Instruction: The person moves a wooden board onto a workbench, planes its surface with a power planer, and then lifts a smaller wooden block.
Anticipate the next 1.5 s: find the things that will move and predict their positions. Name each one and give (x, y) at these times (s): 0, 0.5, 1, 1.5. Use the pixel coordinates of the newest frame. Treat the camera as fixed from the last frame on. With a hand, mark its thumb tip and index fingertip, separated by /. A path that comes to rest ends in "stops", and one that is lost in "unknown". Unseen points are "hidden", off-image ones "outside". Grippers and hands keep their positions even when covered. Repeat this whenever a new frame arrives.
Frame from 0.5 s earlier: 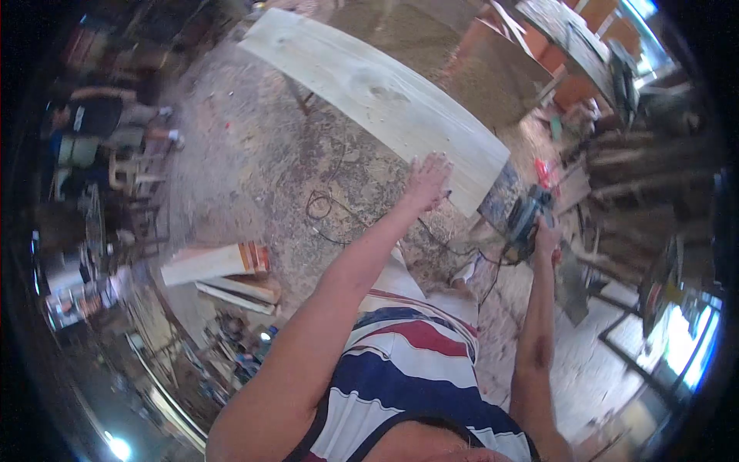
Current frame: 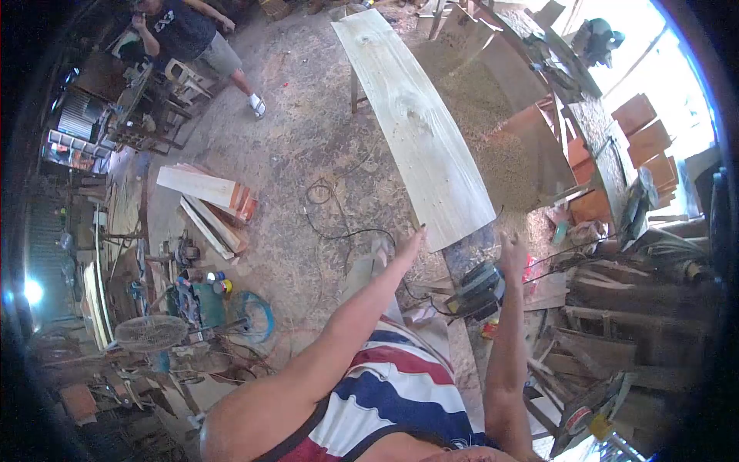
long pale wooden board: (416, 121) (407, 113) (388, 98) (384, 40)
left hand: (428, 229)/(416, 225) (414, 213)/(423, 225) (336, 192)/(341, 169) (331, 86)/(322, 78)
right hand: (503, 233)/(514, 233) (476, 202)/(480, 213) (497, 158)/(484, 128) (490, 55)/(489, 37)

